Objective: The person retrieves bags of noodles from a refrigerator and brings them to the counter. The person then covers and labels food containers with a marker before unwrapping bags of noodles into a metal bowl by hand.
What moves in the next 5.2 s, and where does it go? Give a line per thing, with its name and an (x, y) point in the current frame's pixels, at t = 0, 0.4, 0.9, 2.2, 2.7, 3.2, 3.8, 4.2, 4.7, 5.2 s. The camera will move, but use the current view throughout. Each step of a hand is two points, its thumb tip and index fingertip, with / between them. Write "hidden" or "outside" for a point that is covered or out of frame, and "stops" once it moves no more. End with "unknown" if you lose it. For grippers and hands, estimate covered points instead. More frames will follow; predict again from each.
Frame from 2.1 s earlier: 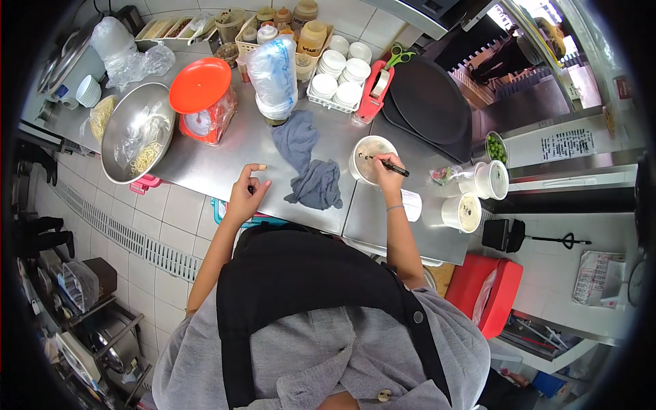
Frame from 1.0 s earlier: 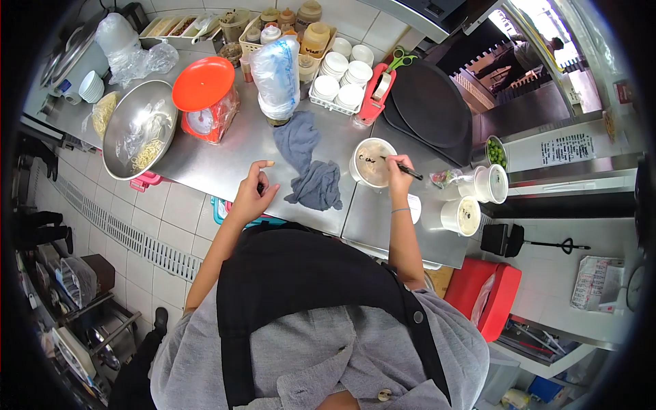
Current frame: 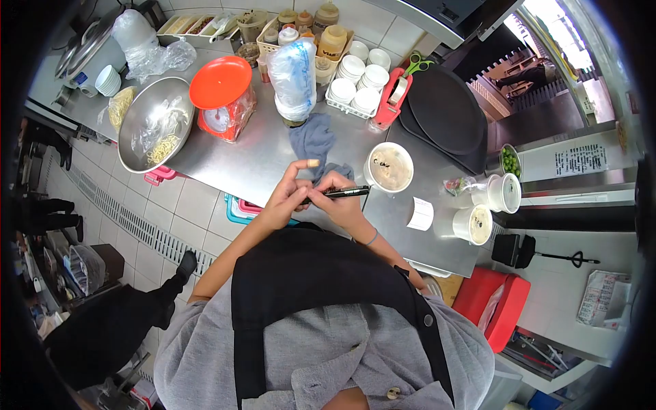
black marker: (340, 193) (340, 197) (310, 193) hidden hidden hidden hidden hidden hidden hidden
white lidded food container: (390, 167) (390, 167) (390, 167) (390, 167) (470, 192) (513, 224) (493, 226) stops
left hand: (311, 189)/(315, 161) (315, 186)/(317, 162) (303, 183)/(303, 163) (288, 188)/(286, 164) (293, 192)/(294, 168) (300, 189)/(303, 165) (310, 193)/(312, 170) (315, 191)/(318, 170) (321, 194)/(325, 177) (326, 199)/(331, 183)
right hand: (308, 190)/(321, 192) (371, 189)/(365, 148) (325, 185)/(326, 176) (395, 181)/(392, 184) (471, 213)/(464, 211) (507, 238)/(502, 234) (464, 226)/(461, 223) (396, 200)/(402, 197) (410, 225)/(422, 219) (405, 232)/(414, 224)

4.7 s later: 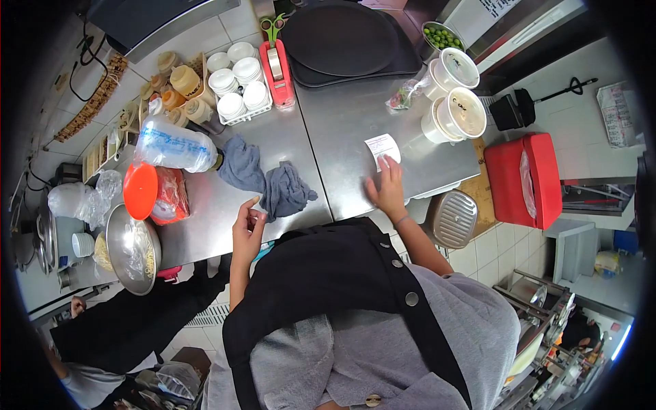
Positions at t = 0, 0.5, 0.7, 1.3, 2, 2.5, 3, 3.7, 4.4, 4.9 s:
dark blue-gray cloth: (287, 191) (287, 191) (287, 191) (287, 191) (280, 168) (284, 125) (329, 214) (270, 160) stops
right hand: (371, 175)/(378, 161) (377, 181)/(379, 167) (376, 180)/(379, 166) (368, 180)/(378, 154) (277, 182)/(269, 166) (278, 140)/(284, 122) (328, 230)/(328, 215) (289, 197)/(296, 188) (253, 254)/(253, 248) (170, 262)/(171, 254)

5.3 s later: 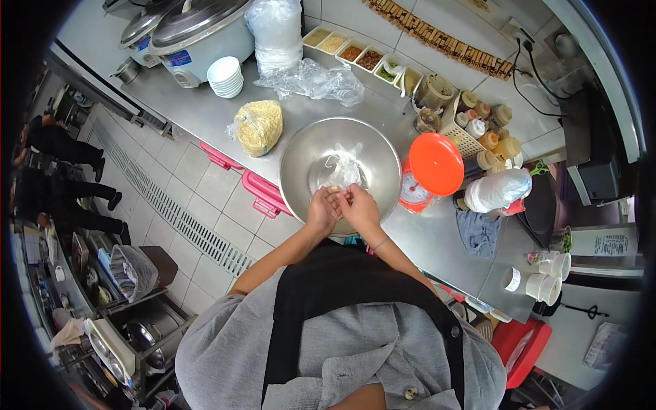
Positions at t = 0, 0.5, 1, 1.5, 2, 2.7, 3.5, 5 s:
clear bag of yellow noodles: (258, 127) (258, 127) (258, 127) (258, 127) (258, 127) (263, 124) (330, 142) (346, 177)
left hand: (321, 182)/(334, 183) (350, 170)/(358, 164) (317, 146)/(339, 135) (282, 142)/(312, 122) (276, 129)/(259, 113) (261, 109)/(254, 102) (332, 104)/(326, 98) (357, 175)/(364, 156)
right hand: (339, 194)/(349, 189) (350, 196)/(353, 194) (339, 206)/(339, 203) (327, 223)/(328, 220) (366, 232)/(365, 231) (372, 214)/(376, 218) (330, 177)/(353, 154) (342, 186)/(348, 181)

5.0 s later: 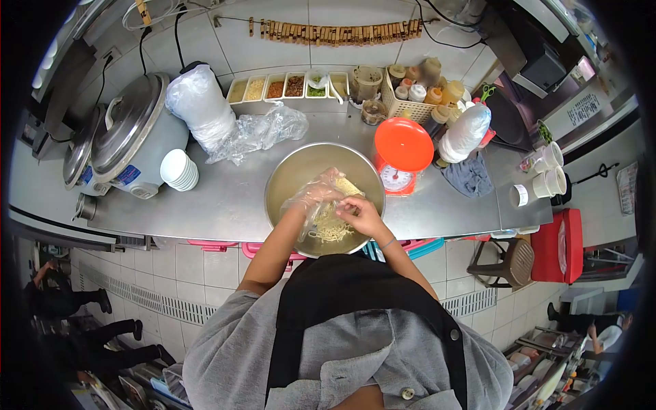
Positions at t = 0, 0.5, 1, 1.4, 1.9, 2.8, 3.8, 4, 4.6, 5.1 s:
left hand: (343, 194)/(339, 174) (339, 206)/(346, 173) (343, 186)/(345, 145) (343, 170)/(340, 134) (338, 163)/(328, 130) (342, 167)/(350, 149) (340, 155)/(332, 141) (341, 156)/(331, 141) (337, 153)/(325, 140) (347, 185)/(348, 156)
right hand: (338, 211)/(340, 204) (336, 217)/(340, 211) (337, 208)/(342, 204) (336, 206)/(343, 205) (340, 208)/(347, 208) (348, 176)/(353, 177) (339, 172)/(336, 172) (339, 175)/(335, 176) (336, 194)/(345, 193) (350, 192)/(355, 201)

